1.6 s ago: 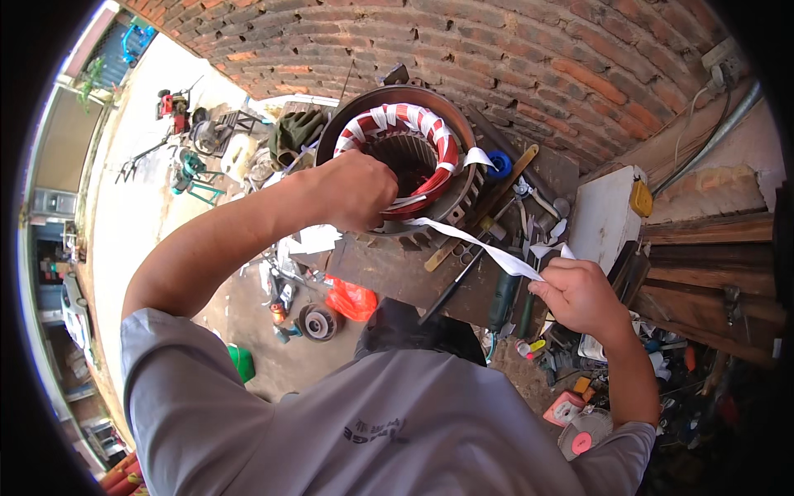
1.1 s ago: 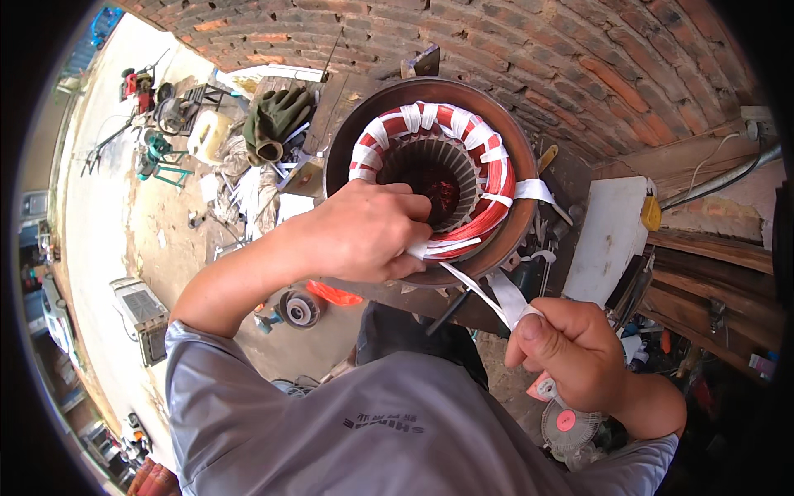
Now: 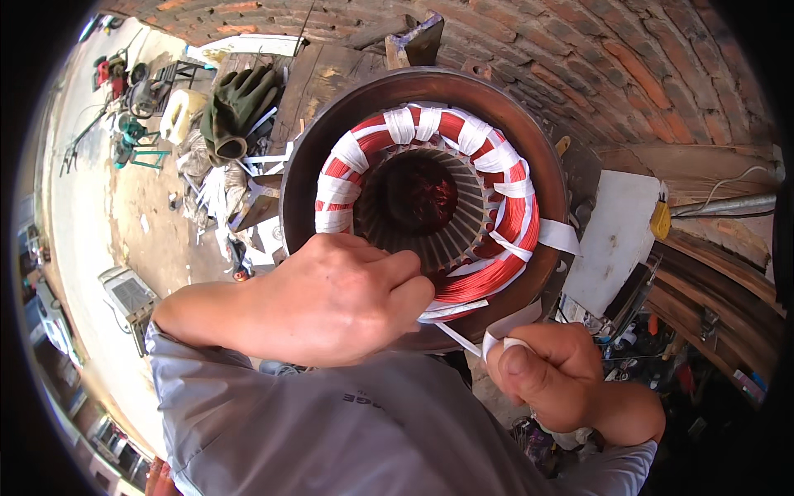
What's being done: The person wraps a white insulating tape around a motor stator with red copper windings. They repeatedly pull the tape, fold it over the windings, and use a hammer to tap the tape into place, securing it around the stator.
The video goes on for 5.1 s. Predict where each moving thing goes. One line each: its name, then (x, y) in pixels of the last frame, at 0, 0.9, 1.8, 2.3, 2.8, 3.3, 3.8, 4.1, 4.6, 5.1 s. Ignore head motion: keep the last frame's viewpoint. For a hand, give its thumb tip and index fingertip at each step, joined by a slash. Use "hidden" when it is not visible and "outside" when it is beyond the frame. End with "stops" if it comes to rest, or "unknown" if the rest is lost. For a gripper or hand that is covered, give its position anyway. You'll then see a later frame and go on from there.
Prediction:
white insulating tape strip: (478, 345) (543, 383) outside outside (400, 415) (439, 431) (410, 352) (407, 329) (413, 333) (412, 338)
thin copper wire needle: hidden hidden hidden hidden hidden (437, 381) (439, 401) (430, 415) (500, 342) (472, 339)
left hand: (392, 319)/(387, 301) (347, 415)/(333, 350) outside (205, 469)/(199, 454) (337, 426)/(333, 391) (432, 382)/(448, 343) (408, 390)/(416, 382) (383, 379)/(404, 379) (370, 396)/(388, 379) (342, 401)/(365, 385)
right hand: (505, 353)/(519, 393) (571, 408)/(572, 381) outside (563, 435)/(561, 431) (571, 378)/(574, 384) (447, 425)/(439, 425) (459, 429)/(467, 407) (463, 426)/(465, 417) (530, 318)/(529, 331) (483, 349)/(491, 341)

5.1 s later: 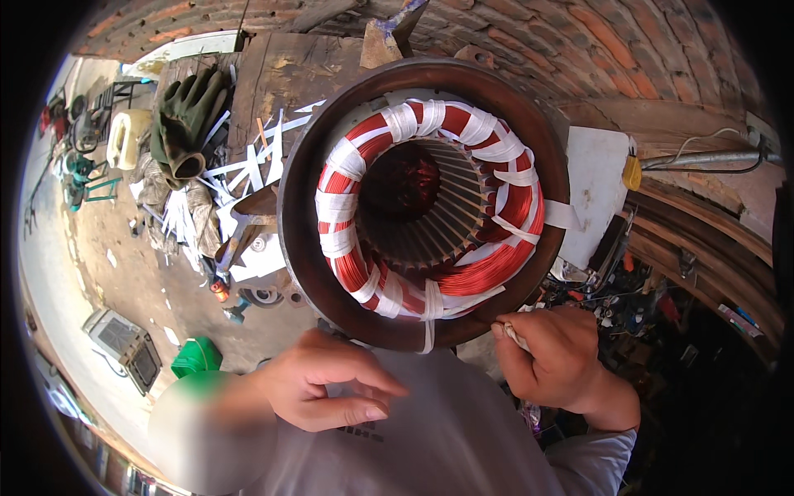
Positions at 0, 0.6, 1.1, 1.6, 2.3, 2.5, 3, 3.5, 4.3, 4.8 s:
white insulating tape strip: (429, 332) (426, 328) (422, 320) (476, 349) (494, 343) (494, 344) (489, 360) (607, 483) (495, 323) (700, 285)
thin copper wire needle: (486, 322) hidden hidden hidden hidden hidden hidden outside (718, 188) hidden
left hand: (383, 412)/(400, 392) (360, 399)/(378, 363) (415, 252)/(435, 228) (427, 196)/(422, 178) (409, 174)/(395, 167) (410, 193)/(403, 176) (411, 165)/(403, 148) outside (693, 288)/(653, 159) (406, 195)/(402, 170)
right hand: (498, 329)/(506, 321) (490, 319)/(507, 329) (468, 312)/(484, 321) (502, 426)/(491, 398) (543, 470)/(511, 456) (541, 486)/(504, 473) (542, 488)/(495, 469) unknown

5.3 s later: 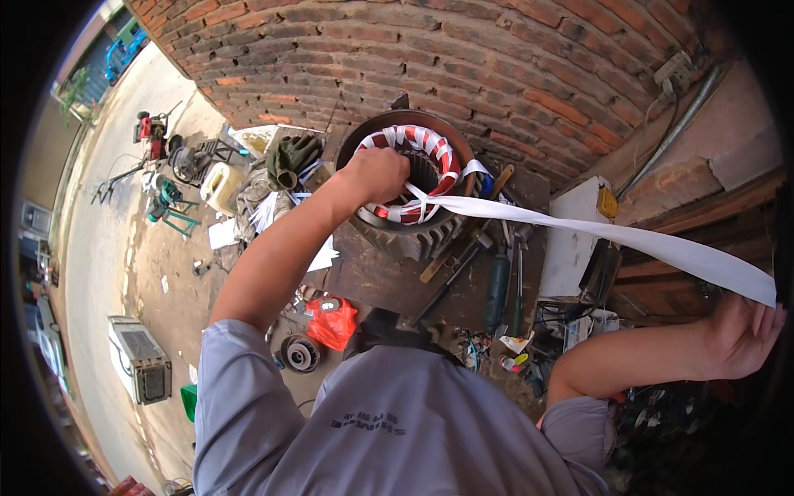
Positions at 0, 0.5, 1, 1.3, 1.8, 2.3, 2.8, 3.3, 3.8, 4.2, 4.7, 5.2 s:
white insulating tape strip: (595, 231) (573, 282) (563, 255) (550, 254) (545, 257) (485, 266) (442, 214) (437, 220) (430, 205) (436, 225) stops
thin copper wire needle: (692, 175) (718, 253) (726, 304) (720, 292) (714, 288) hidden hidden hidden hidden hidden hidden hidden
flat wooden stick: (468, 227) (468, 227) (468, 227) (468, 227) (468, 227) (468, 227) (468, 227) (468, 227) (468, 227) (468, 227) (499, 204) (585, 211)
left hand: (403, 182)/(391, 180) (418, 194)/(407, 192) (412, 177)/(408, 171) (417, 202)/(409, 199) (419, 170)/(413, 170) (423, 191)/(427, 180) (421, 195)/(414, 190) (422, 192)/(419, 186) (424, 198)/(421, 193) (409, 196)/(413, 189) stops
right hand: (773, 301)/(766, 316) (740, 364)/(734, 381) (725, 298)/(715, 309) (714, 288)/(703, 298) (701, 277)/(691, 280) (550, 222)/(546, 236) (458, 201)/(468, 196) (432, 196)/(436, 208) (438, 185)/(443, 184) (523, 208)/(522, 210) (488, 204)/(490, 210) (692, 215)/(671, 218)

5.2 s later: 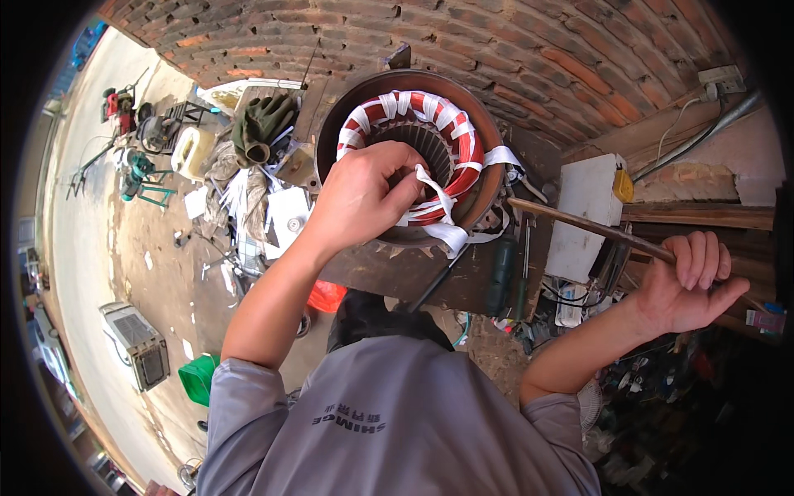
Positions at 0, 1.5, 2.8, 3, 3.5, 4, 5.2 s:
white insulating tape strip: (444, 223) (451, 206) (451, 206) (451, 206) (451, 206) (446, 223) (448, 229)
flat wooden stick: (633, 242) (549, 206) (555, 294) (549, 270) (651, 267) (560, 227) (507, 209)
left hand: (412, 179)/(414, 173) (409, 269)/(397, 216) (567, 254)/(525, 264) (570, 243)/(530, 254) (622, 292)/(618, 250) (445, 178)/(442, 163) (449, 186)/(439, 165)
right hand: (730, 267)/(712, 269) (626, 189)/(593, 224) (703, 355)/(620, 383) (727, 312)/(641, 358) unknown

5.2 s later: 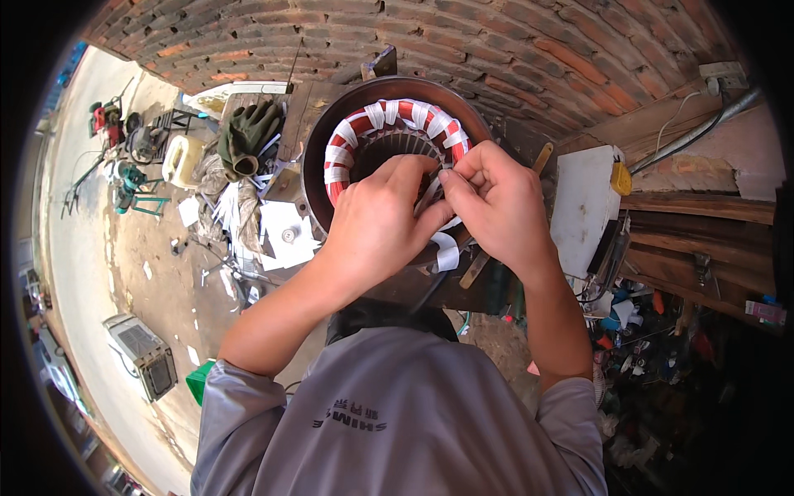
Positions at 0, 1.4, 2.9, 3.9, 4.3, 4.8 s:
left hand: (444, 202)/(433, 179) (422, 204)/(423, 195) (428, 218)/(425, 205) (417, 198)/(408, 194) (410, 204)/(403, 198) (434, 248)/(437, 238)
right hand: (450, 177)/(459, 181) (453, 186)/(450, 173) (445, 221)/(446, 204) (433, 187)/(442, 179) (436, 196)/(441, 191) (460, 255)/(461, 252)

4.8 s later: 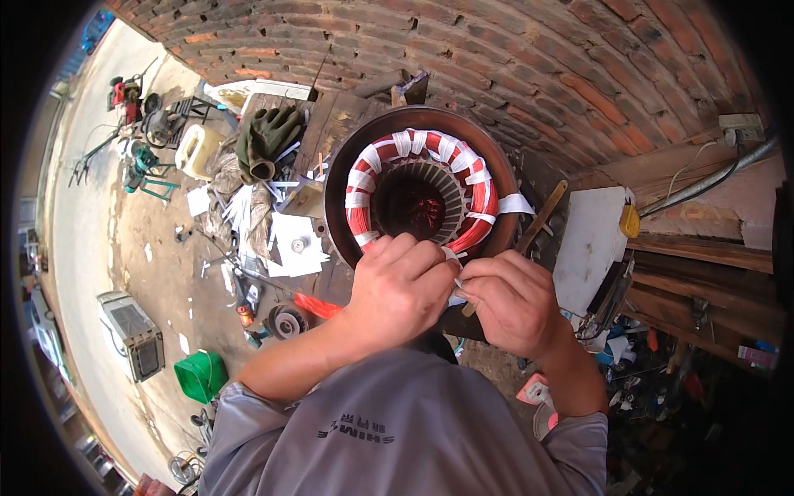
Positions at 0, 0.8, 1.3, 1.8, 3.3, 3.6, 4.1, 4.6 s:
white insulating tape strip: (454, 267) (441, 285) (444, 283) (451, 280) (464, 286) stops
flat wooden stick: (527, 236) (533, 242) (544, 236) (544, 236) hidden hidden hidden hidden
soft-faced hammer with black grip: hidden hidden (446, 308) (495, 327) (497, 219) (493, 213) (481, 226) (485, 165)
left hand: (444, 280)/(449, 272) (429, 307)/(441, 296) (433, 298)/(441, 292) (435, 303)/(448, 291) (456, 320)/(460, 316) (458, 325)/(460, 322) stops
right hand: (469, 290)/(471, 288) (516, 252)/(516, 257) (442, 302)/(452, 307) (490, 335)/(491, 326) (516, 221)/(477, 204) (513, 219)/(476, 207) (501, 210)/(471, 196) (515, 199)/(470, 189)

